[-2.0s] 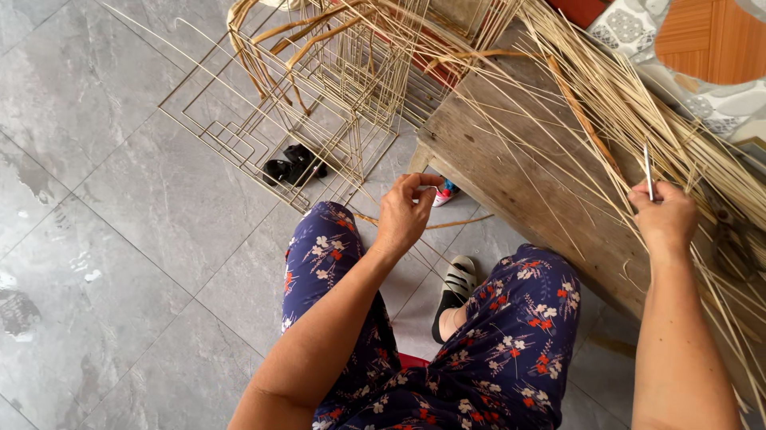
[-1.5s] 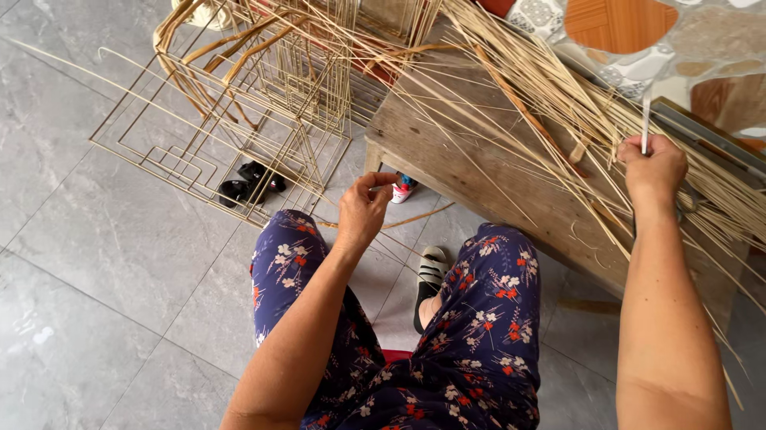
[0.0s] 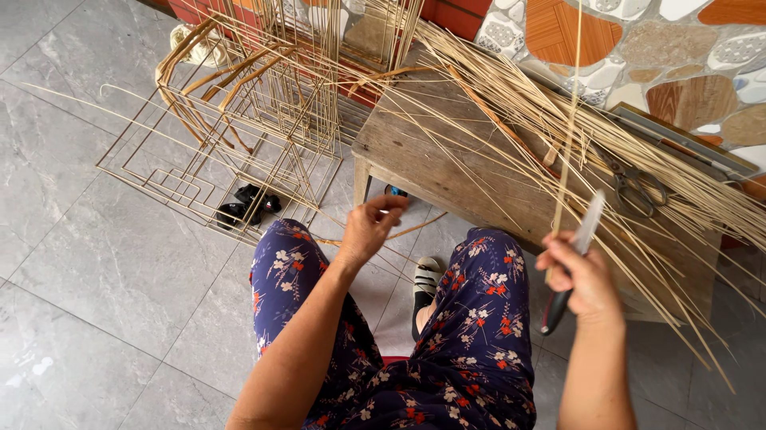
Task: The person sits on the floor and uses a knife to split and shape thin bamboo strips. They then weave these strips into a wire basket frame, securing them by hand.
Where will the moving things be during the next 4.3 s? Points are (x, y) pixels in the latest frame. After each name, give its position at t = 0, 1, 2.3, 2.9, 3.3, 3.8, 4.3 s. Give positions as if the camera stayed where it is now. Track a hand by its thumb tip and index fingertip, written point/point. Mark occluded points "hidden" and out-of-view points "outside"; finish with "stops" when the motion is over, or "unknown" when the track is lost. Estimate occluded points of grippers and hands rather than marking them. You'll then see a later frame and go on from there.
knife with black and red handle: (574, 257) (474, 270) (476, 279) (477, 269) (470, 270) (471, 268) (584, 259)
thin bamboo strip: (571, 125) (449, 243) (486, 216) (481, 232) (457, 242) (450, 248) (455, 258)
left hand: (399, 210)/(404, 203) (331, 361)/(348, 342) (370, 327)/(382, 319) (408, 298)/(407, 273) (417, 279)/(412, 271) (413, 278)/(406, 270) (175, 254)/(183, 257)
right hand: (556, 244)/(550, 241) (476, 257)/(446, 229) (504, 260)/(458, 227) (441, 259)/(432, 257) (433, 261)/(425, 256) (437, 259)/(431, 256) (586, 228)/(581, 228)

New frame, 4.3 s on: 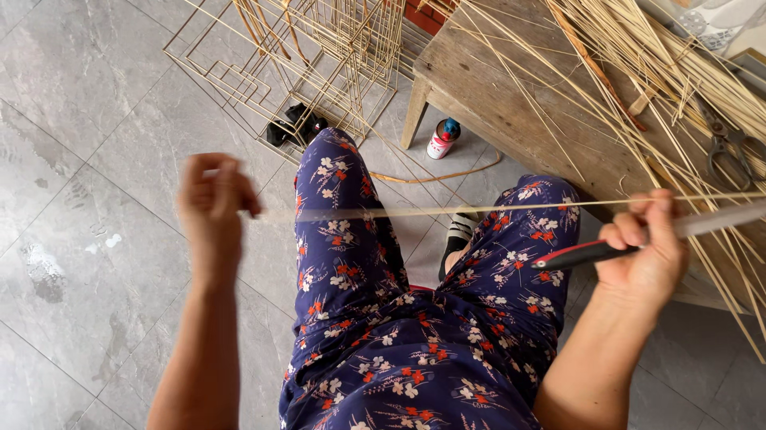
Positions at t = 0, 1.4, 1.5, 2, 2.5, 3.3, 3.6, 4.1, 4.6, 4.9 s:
knife with black and red handle: (658, 233) (466, 246) (466, 247) (510, 219) (553, 210) (608, 191) (635, 202) (485, 218) (480, 211) (476, 209)
thin bamboo strip: (515, 208) (484, 209) (480, 211) (447, 242) (435, 241) (402, 249) (374, 233) (427, 212) (427, 219) (428, 219)
left hand: (229, 162)/(236, 166) (414, 257)/(429, 258) (415, 261)/(429, 259) (397, 271)/(412, 267) (375, 271)/(391, 264) (323, 282)/(343, 270) (316, 272)/(335, 269) (366, 267)/(385, 273) (374, 267)/(394, 273) (387, 264)/(407, 269)
right hand: (671, 199)/(664, 198) (454, 250)/(453, 221) (456, 249)/(455, 222) (504, 221)/(503, 206) (547, 202)/(547, 188) (607, 178)/(611, 168) (645, 187)/(660, 153) (491, 219)/(479, 163) (483, 203)/(486, 155) (476, 201)/(485, 156)

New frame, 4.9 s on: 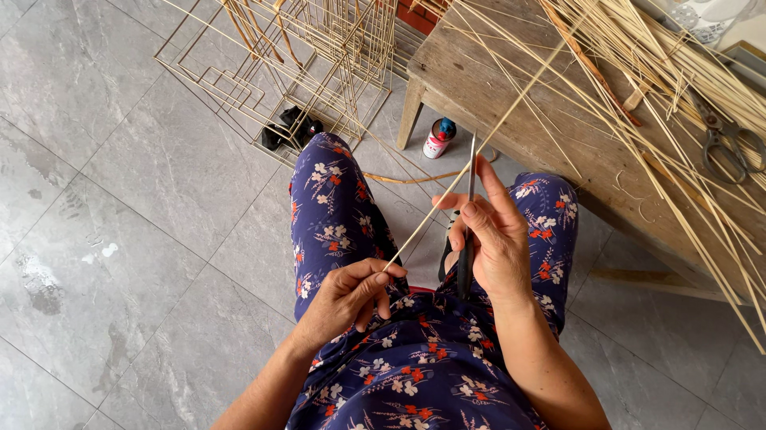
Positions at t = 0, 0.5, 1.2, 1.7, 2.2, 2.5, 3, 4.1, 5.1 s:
knife with black and red handle: (469, 213) (424, 244) (486, 202) (483, 204) (483, 223) (504, 187) (451, 232) (493, 271) (476, 239)
thin bamboo strip: (421, 225) (408, 199) (429, 218) (425, 215) (422, 209) (429, 223) (416, 210) hidden (462, 210)
left hand: (382, 271)/(403, 275) (376, 253)/(397, 254) (386, 270)/(406, 270) (384, 269)/(405, 268) (382, 267)/(401, 265) (388, 271)/(407, 271) (379, 259)/(400, 259) (170, 153)/(171, 133) (403, 249)/(412, 244)
right hand: (469, 205)/(477, 159) (426, 260)/(414, 222) (485, 192)/(502, 134) (485, 196)/(489, 147) (484, 213)/(482, 160) (513, 185)/(511, 127) (451, 244)/(444, 216) (494, 282)/(472, 232) (472, 240)/(463, 203)

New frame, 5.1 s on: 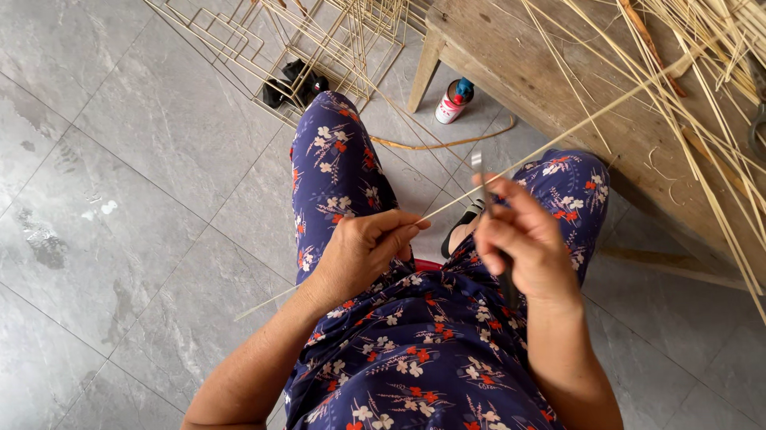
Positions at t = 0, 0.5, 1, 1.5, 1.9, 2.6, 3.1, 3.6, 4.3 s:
knife with black and red handle: (493, 221) (486, 220) (475, 221) (488, 213) (499, 208) (485, 215) (538, 183) (560, 174) (497, 210)
thin bamboo strip: (479, 189) (482, 195) (467, 207) (446, 227) (434, 239) (443, 227) (414, 240) (373, 261) (423, 224)
left hand: (413, 229)/(423, 223) (402, 251)/(415, 245) (413, 256)/(425, 238) (408, 259)/(425, 251) (395, 271)/(410, 262) (432, 240)/(451, 228) (384, 258)/(408, 245) (355, 273)/(379, 260) (400, 251)/(419, 254)
right hand: (489, 222)/(480, 181) (474, 220)/(468, 195) (466, 227)/(461, 202) (479, 211)/(474, 196) (489, 205)/(484, 192) (472, 215)/(469, 195) (530, 178)/(525, 164) (558, 161)/(555, 149) (488, 199)/(475, 163)

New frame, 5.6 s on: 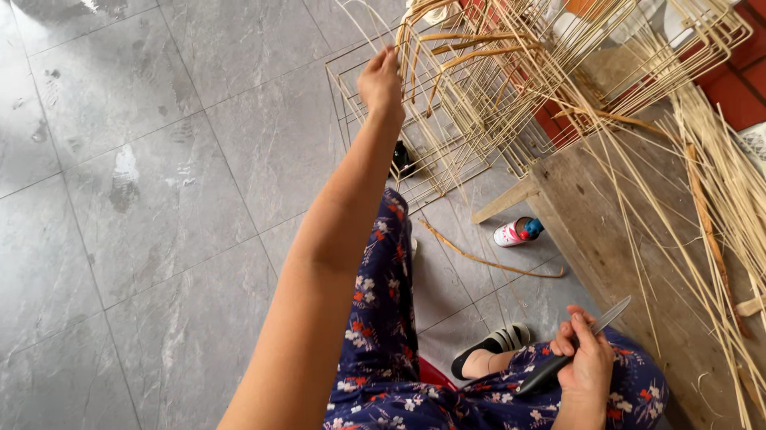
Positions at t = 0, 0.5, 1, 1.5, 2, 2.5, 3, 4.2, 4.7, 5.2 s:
knife with black and red handle: (574, 346) (570, 331) (573, 327) (697, 292) (689, 230) outside hidden (578, 395) (569, 361) (458, 345)
thin bamboo strip: (399, 78) (398, 100) (416, 97) (416, 97) (416, 97) (416, 97) hidden hidden hidden hidden
thin bamboo strip: hidden hidden hidden hidden hidden outside outside (369, 273) (455, 305) (444, 338)
left hand: (393, 45)/(394, 45) (401, 81)/(388, 79) (432, 103)/(392, 72) (442, 100)/(409, 63) (523, 139)/(529, 116) (517, 132)/(523, 126) (571, 201)/(588, 176) (256, 226)/(271, 220) (323, 276)/(333, 292) (495, 312)/(518, 294)
right hand: (578, 315)/(572, 310) (570, 304)/(563, 299) (570, 301)/(563, 296) (699, 267)/(701, 257) (674, 232)/(682, 234) outside outside (553, 380)/(548, 355) (567, 331)/(550, 323) (426, 345)/(413, 343)

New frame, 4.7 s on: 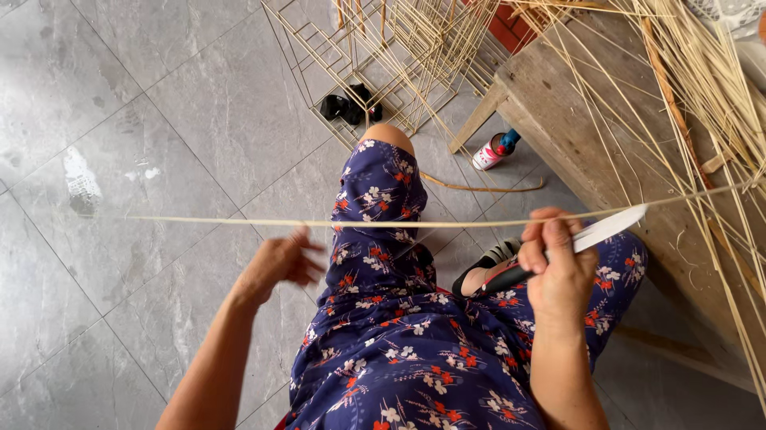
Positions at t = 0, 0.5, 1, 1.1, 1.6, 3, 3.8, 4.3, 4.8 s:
knife with black and red handle: (560, 251) (453, 262) (580, 279) (578, 280) (566, 297) (548, 290) (551, 284) (562, 281) (554, 282)
thin bamboo strip: (443, 225) (437, 253) (448, 251) (454, 253) (437, 276) (402, 282) (390, 262) (395, 263) (400, 250)
left hand: (304, 229)/(319, 244) (483, 207)/(502, 186) (524, 231)/(546, 209) (525, 242)/(550, 219) (533, 260)/(570, 227) (507, 249)/(554, 213) (500, 229)/(522, 208) (490, 249)/(513, 224) (489, 236)/(515, 210)
right hand: (554, 223)/(537, 220) (421, 268)/(408, 270) (624, 273)/(586, 208) (623, 278)/(601, 210) (604, 294)/(594, 227) (584, 277)/(569, 217) (584, 251)/(572, 202) (595, 257)/(580, 209) (577, 256)/(561, 211)

